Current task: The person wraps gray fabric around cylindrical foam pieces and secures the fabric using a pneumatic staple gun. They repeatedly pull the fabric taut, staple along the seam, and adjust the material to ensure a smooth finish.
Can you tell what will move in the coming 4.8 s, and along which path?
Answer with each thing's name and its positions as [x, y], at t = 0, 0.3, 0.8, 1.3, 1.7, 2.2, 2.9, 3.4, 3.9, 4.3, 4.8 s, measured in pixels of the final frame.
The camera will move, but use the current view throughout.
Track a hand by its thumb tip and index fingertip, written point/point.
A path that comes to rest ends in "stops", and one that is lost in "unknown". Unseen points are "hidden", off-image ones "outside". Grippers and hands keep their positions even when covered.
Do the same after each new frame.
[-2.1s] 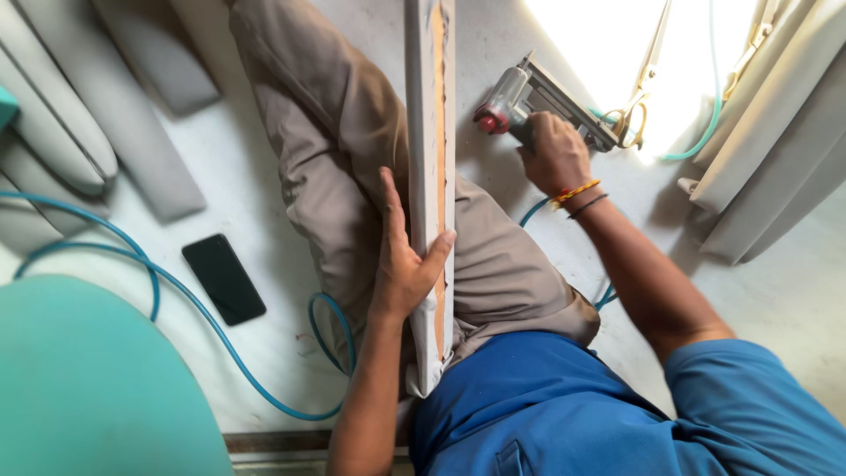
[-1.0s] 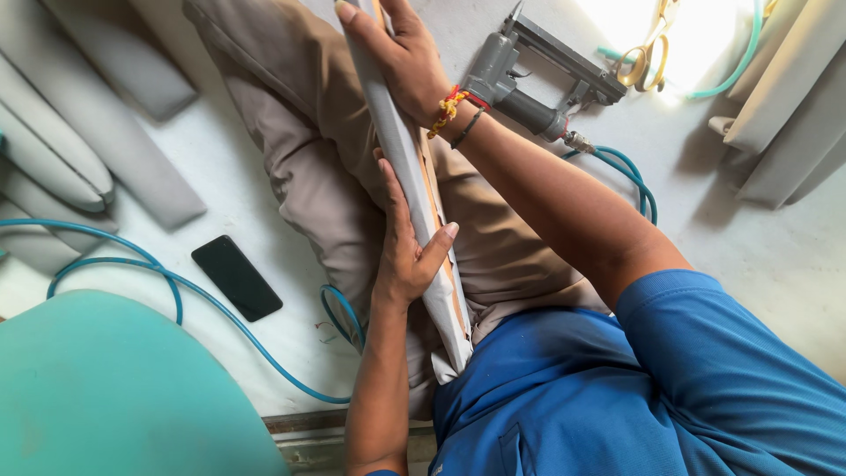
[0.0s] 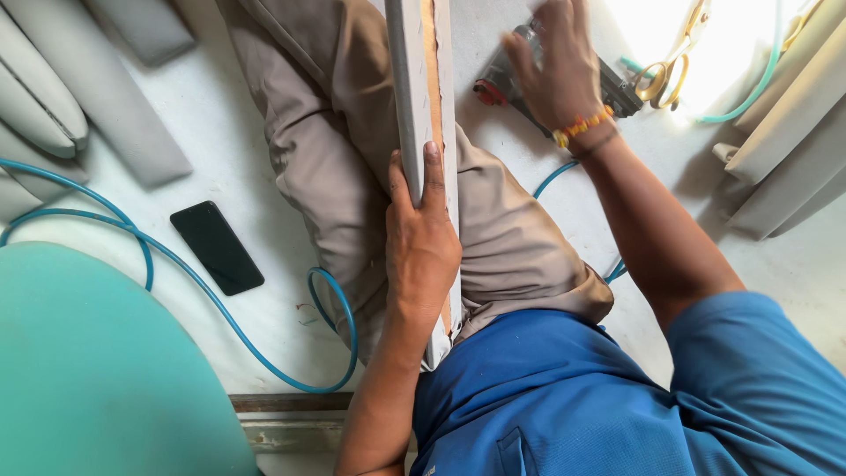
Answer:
gray fabric-wrapped foam and wood strip: [426, 126] [424, 130] [420, 128] [417, 129] [421, 144] [454, 142] [388, 175] [375, 231] [366, 229] [354, 216] [355, 215]
gray and red pneumatic staple gun: [535, 82] [548, 81] [517, 163] [514, 150] [548, 87] [563, 94] stops
left hand: [436, 206]/[428, 141] [441, 207]/[437, 145] [439, 198]/[433, 155] [439, 191]/[434, 150] [438, 236]/[381, 176] [472, 272]/[425, 196] [468, 315]/[396, 228] [437, 326]/[378, 257] [360, 285]/[392, 252] [318, 277]/[364, 234] [309, 273]/[345, 212]
right hand: [506, 46]/[533, 19] [517, 131]/[543, 98] [546, 209]/[539, 181] [543, 197]/[533, 154] [530, 131]/[542, 98] [475, 87]/[504, 11] [371, 74]/[343, 34] [394, 209]/[369, 176] [406, 335]/[392, 275] [398, 347]/[372, 269] [412, 328]/[373, 247]

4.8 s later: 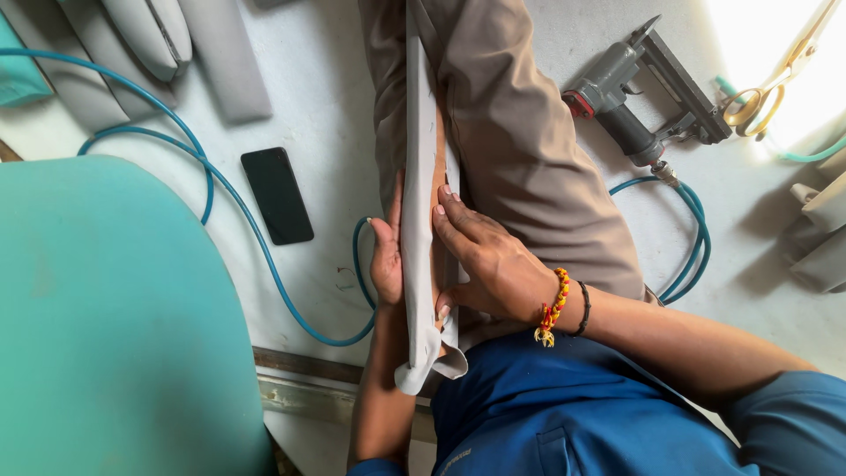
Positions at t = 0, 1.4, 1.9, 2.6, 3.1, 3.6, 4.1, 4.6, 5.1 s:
gray fabric-wrapped foam and wood strip: [424, 172] [427, 158] [424, 156] [421, 160] [420, 159] [423, 158] [429, 192] stops
gray and red pneumatic staple gun: [637, 100] [632, 91] [684, 104] [514, 174] [538, 172] [527, 187] [550, 228] [557, 243] [556, 231]
left hand: [368, 220]/[411, 169] [433, 234]/[432, 166] [433, 234]/[437, 176] [433, 235]/[437, 188] [435, 224]/[413, 170] [443, 221]/[423, 173] [399, 256]/[448, 259] [404, 262]/[403, 211] [444, 264]/[421, 210]
right hand: [454, 301]/[437, 208] [590, 122]/[630, 102] [668, 134]/[686, 131] [527, 210]/[526, 191] [556, 218]/[547, 200] [545, 228]/[538, 203] [548, 288]/[539, 265] [556, 296]/[550, 281] [563, 279]/[548, 263]

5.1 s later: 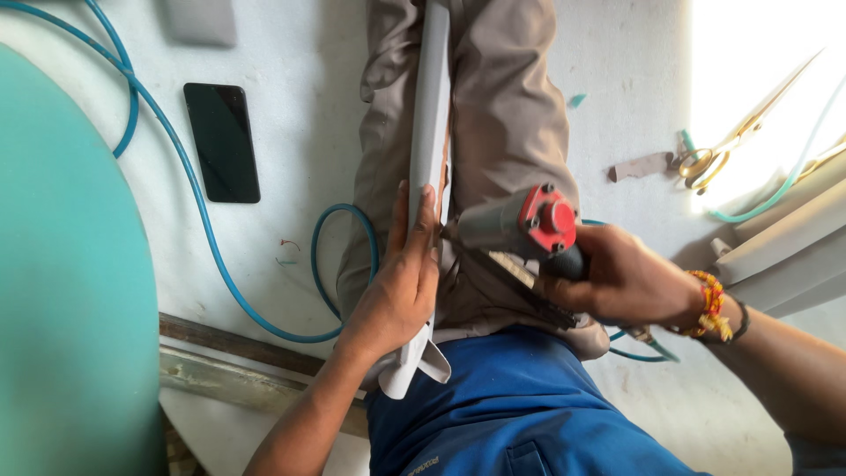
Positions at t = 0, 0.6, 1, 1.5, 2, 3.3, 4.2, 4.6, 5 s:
gray fabric-wrapped foam and wood strip: [430, 165] [433, 162] [429, 166] [437, 162] [432, 156] [440, 155] [430, 160] [434, 164] [435, 203]
gray and red pneumatic staple gun: [529, 241] [541, 223] [519, 253] [525, 253] [544, 243] [525, 255] [694, 163] [627, 133] [614, 185]
left hand: [432, 249]/[424, 186] [432, 249]/[421, 184] [389, 241]/[404, 186] [425, 262]/[421, 204] [431, 272]/[434, 207] [436, 297]/[422, 233] [439, 313]/[389, 245] [448, 315]/[401, 266] [422, 397]/[386, 345]
right hand: [550, 290]/[536, 270] [566, 271]/[548, 242] [550, 301]/[525, 270] [548, 301]/[543, 275] [565, 298]/[553, 272] [544, 301]/[548, 271] [673, 223]/[701, 165] [595, 157]/[620, 132] [610, 144]/[609, 111]

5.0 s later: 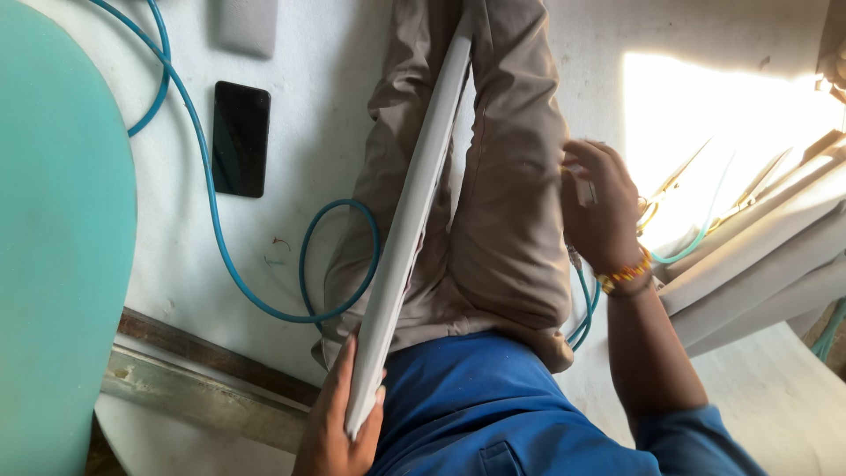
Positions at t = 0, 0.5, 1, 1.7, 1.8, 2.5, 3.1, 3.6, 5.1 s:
gray fabric-wrapped foam and wood strip: [416, 205] [404, 241] [411, 230] [419, 215] [421, 220] [455, 180] [468, 192] [466, 167] [521, 169]
left hand: [379, 390]/[351, 333] [370, 415]/[356, 375] [376, 410]/[351, 369] [374, 413]/[360, 368] [374, 417]/[367, 376] [325, 350]/[249, 282] [337, 333]/[306, 294] [259, 226]/[271, 202] [480, 305]/[447, 201]
right hand: [563, 176]/[564, 148] [444, 138]/[418, 102] [407, 411]/[367, 406] [464, 69]/[443, 46] [477, 62]/[460, 37] [601, 77]/[616, 73] [632, 73]/[614, 66] [493, 152]/[495, 94] [568, 126]/[524, 98]

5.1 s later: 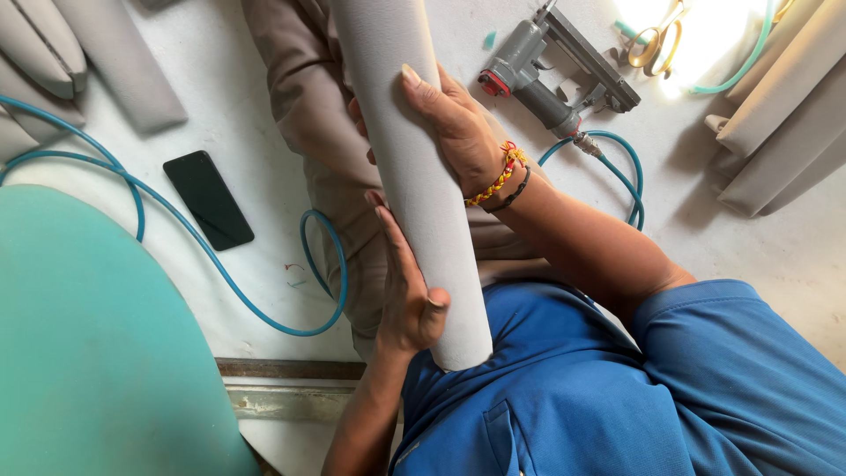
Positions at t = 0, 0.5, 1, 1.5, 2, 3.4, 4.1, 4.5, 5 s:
gray fabric-wrapped foam and wood strip: [407, 145] [409, 132] [403, 116] [473, 118] [442, 112] [388, 155] [355, 135] [333, 86] [336, 74]
left hand: [437, 305]/[375, 210] [455, 312]/[380, 201] [436, 284]/[373, 173] [459, 309]/[415, 206] [548, 330]/[545, 259] [428, 337]/[372, 230] [402, 311]/[396, 232] [464, 281]/[445, 230] [478, 276]/[403, 235]
right hand: [410, 78]/[370, 65] [411, 51]/[377, 41] [441, 53]/[366, 61] outside outside/[374, 14] [401, 71]/[341, 78] [406, 71]/[315, 99] [368, 65]/[326, 111] [374, 71]/[314, 126]

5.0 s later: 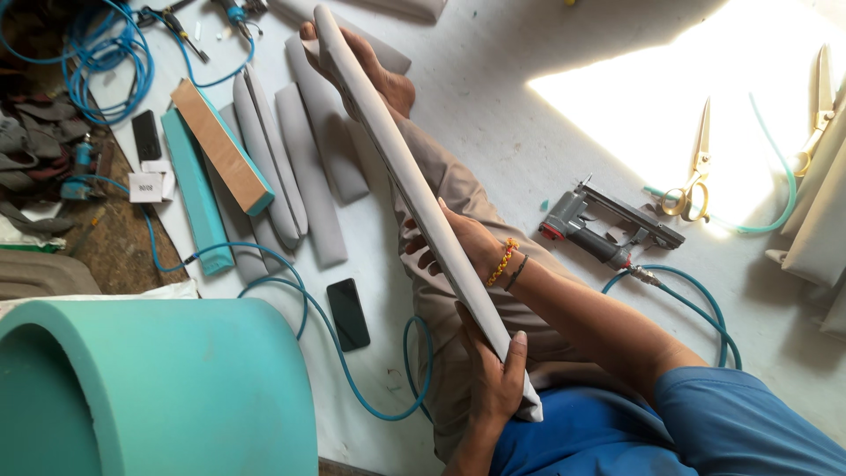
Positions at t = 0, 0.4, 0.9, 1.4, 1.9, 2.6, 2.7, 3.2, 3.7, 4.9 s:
gray fabric-wrapped foam and wood strip: [420, 201] [367, 170] [310, 238] [311, 257] [305, 242] [231, 279] [251, 290] [326, 255] [418, 324] [364, 255]
left hand: [522, 338]/[464, 305] [465, 316]/[456, 286] [278, 277]/[320, 230] [278, 300]/[289, 221] [374, 267]/[257, 262] [129, 316]/[162, 223] [98, 319]/[135, 238] [206, 307]/[215, 271] [344, 284]/[340, 252] [364, 285]/[324, 232]
right hand: [440, 197]/[408, 230] [427, 217]/[420, 209] [400, 328]/[409, 275] [407, 347]/[387, 279] [408, 339]/[395, 278] [435, 342]/[419, 272] [471, 341]/[453, 295] [530, 214]/[526, 176] [416, 285]/[366, 267] [416, 256]/[406, 240]

